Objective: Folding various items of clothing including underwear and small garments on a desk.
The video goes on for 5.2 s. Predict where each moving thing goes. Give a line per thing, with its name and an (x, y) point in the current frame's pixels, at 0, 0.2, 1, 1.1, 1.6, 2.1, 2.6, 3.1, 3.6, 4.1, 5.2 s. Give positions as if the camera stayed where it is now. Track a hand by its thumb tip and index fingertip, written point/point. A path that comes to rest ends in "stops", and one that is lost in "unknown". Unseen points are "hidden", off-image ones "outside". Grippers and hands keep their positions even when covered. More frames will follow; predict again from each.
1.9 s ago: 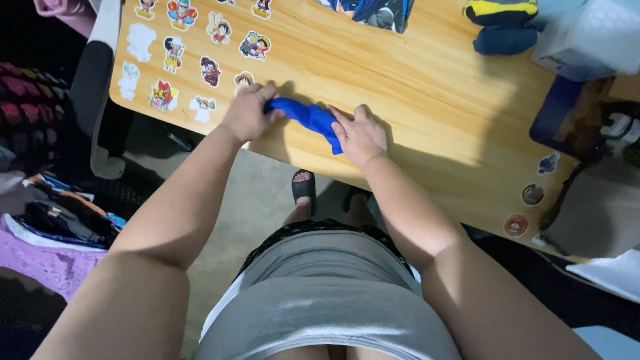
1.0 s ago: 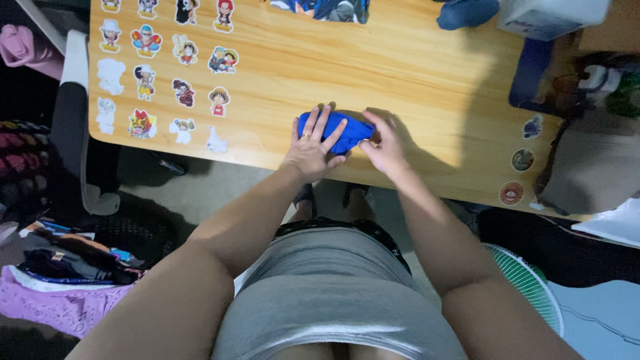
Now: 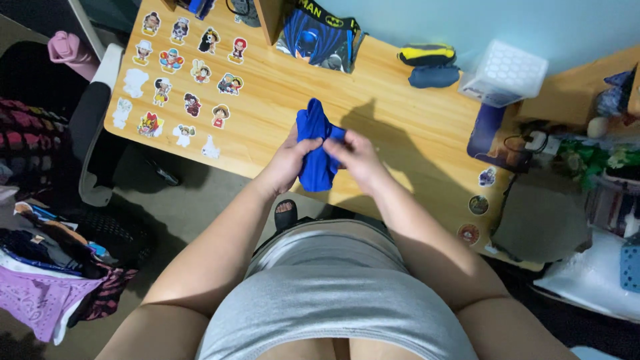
royal blue underwear: (317, 146) (328, 140) (368, 153) (369, 146) (357, 121) (329, 145) (307, 128) (269, 133) (284, 130) (310, 134) (330, 132)
left hand: (318, 139)/(322, 119) (328, 133)/(320, 117) (365, 135)/(372, 103) (358, 145)/(355, 119) (362, 159)/(331, 124) (318, 154)/(324, 139) (289, 135)/(290, 123) (257, 117)/(260, 105) (267, 115)/(266, 106) (274, 151)/(277, 139) (313, 129)/(307, 120)
right hand: (328, 144)/(327, 141) (343, 131)/(344, 130) (365, 136)/(363, 131) (368, 133)/(367, 128) (365, 115)/(362, 115) (334, 141)/(332, 125) (326, 127)/(323, 112) (274, 171)/(279, 143) (299, 142)/(303, 139) (341, 129)/(344, 126) (345, 127)/(350, 119)

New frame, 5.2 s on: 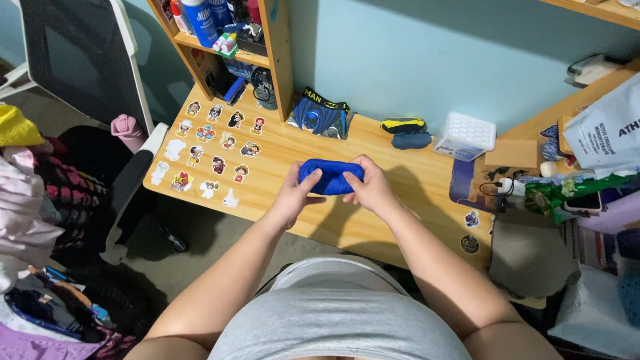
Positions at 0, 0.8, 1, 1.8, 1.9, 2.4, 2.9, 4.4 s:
royal blue underwear: (331, 177) (340, 183) (339, 180) (345, 187) (344, 191) (338, 177) (370, 114) (381, 115)
left hand: (318, 173)/(312, 168) (322, 179)/(316, 175) (316, 170)/(306, 168) (335, 183)/(336, 175) (327, 177)/(332, 175) (315, 172)/(316, 170) (240, 238)/(243, 236) outside
right hand: (343, 173)/(347, 168) (355, 182)/(360, 174) (351, 190)/(356, 179) (366, 185)/(356, 175) (349, 207)/(345, 183) (348, 177)/(347, 171) (389, 107)/(402, 105) (193, 210)/(196, 203)

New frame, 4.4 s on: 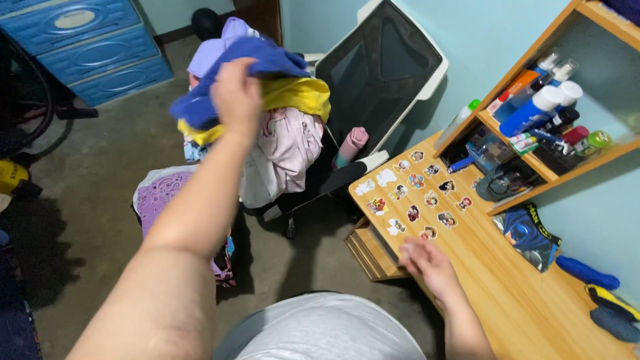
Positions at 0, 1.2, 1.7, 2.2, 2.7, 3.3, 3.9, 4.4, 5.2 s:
dark blue towel: (240, 75) (470, 264) (499, 317) (492, 291) (491, 284) (489, 316) (516, 308) (471, 330) (507, 320)
yellow towel: (288, 98) (361, 139) (465, 220) (465, 220) (465, 220) (465, 220) (465, 220) (465, 220) (458, 226)
left hand: (249, 80)/(253, 61) (368, 133)/(363, 120) (483, 282)/(503, 265) (449, 247)/(450, 238) (426, 203)/(425, 210) (499, 284)/(500, 276) (494, 269)/(489, 259) (474, 280)/(469, 270) (440, 277)/(445, 267)
right hand: (411, 250)/(407, 241) (509, 288)/(498, 280) (523, 298)/(516, 293) (597, 357)/(593, 346) (621, 336)/(603, 325) (539, 313)/(544, 295) (601, 324)/(597, 322) (541, 345)/(535, 336) outside

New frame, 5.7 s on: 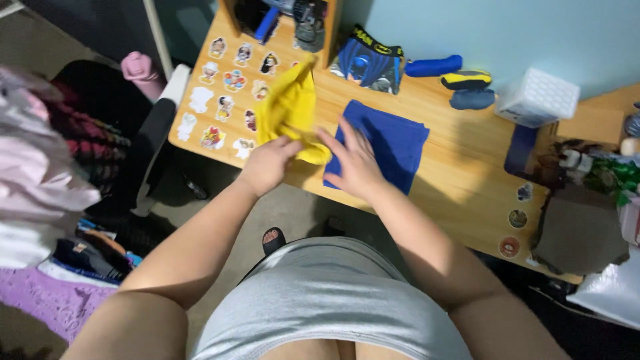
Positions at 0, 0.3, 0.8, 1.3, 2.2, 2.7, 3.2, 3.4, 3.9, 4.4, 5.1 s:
dark blue towel: (385, 146) (385, 146) (385, 146) (385, 146) (385, 146) (385, 146) (385, 146) (385, 146) (385, 146) (385, 146) (349, 207)
yellow towel: (290, 115) (252, 129) (214, 76) (251, 140) (231, 77) (266, 151) (266, 156) (267, 157) (316, 168) (397, 160) (364, 162)
left hand: (288, 156)/(298, 143) (200, 129)/(200, 109) (133, 56)/(122, 28) (233, 186)/(227, 172) (157, 90)/(163, 91) (230, 184)/(226, 183) (219, 165)/(216, 167) (233, 176)/(218, 172) (275, 179)/(252, 164) (367, 148)/(363, 139) (334, 186)/(325, 175)
right hand: (324, 174)/(318, 132) (292, 95)/(284, 84) (302, 19)/(284, 6) (293, 196)/(295, 185) (299, 69)/(297, 71) (301, 180)/(304, 176) (304, 151)/(307, 149) (297, 167)/(309, 155) (330, 164)/(325, 153) (420, 135)/(410, 117) (382, 166)/(389, 146)

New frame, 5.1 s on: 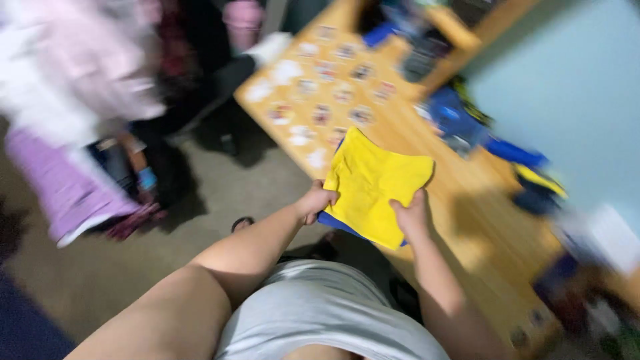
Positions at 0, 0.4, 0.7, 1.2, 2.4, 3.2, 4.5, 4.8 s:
dark blue towel: (342, 224) (257, 229) (130, 226) (82, 189) stops
yellow towel: (375, 188) (265, 189) (120, 189) (47, 181) stops
bunch of lavender and pink clothes: (100, 55) (100, 55) (100, 55) (100, 55) outside (270, 129) (410, 208) (453, 237)
white shorts with black print: hidden hidden hidden hidden (148, 20) (372, 117) (450, 203) (504, 216)
left hand: (337, 198)/(332, 183) (206, 209)/(196, 176) (30, 239)/(25, 215) (7, 163)/outside (33, 78)/outside (263, 135)/(252, 104) (353, 222)/(357, 213) (342, 211)/(348, 204)
right hand: (391, 200)/(406, 185) (272, 189)/(269, 172) (113, 175)/(96, 141) (70, 160)/(65, 147) (156, 61)/(148, 58) (342, 168)/(348, 153) (428, 245)/(446, 254) (555, 255)/(562, 245)

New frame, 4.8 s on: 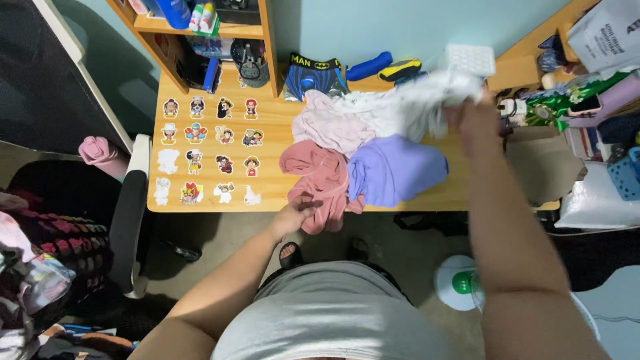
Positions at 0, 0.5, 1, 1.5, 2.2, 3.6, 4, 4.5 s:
white shorts with black print: (415, 105) (505, 91) (399, 175) (371, 184) (402, 175) (381, 148) (372, 132) (398, 133)
left hand: (314, 207)/(315, 199) (364, 135)/(362, 124) (385, 158)/(379, 167) (304, 194)/(284, 180) (362, 141)/(388, 146) (279, 179)/(265, 158) (281, 184)/(284, 151) (278, 167)/(260, 150)
right hand: (467, 99)/(466, 88) (636, 93)/(604, 57) (394, 172)/(392, 138) (440, 174)/(431, 168) (454, 140)/(445, 137) (471, 145)/(458, 127) (485, 156)/(469, 146) (507, 143)/(486, 136)

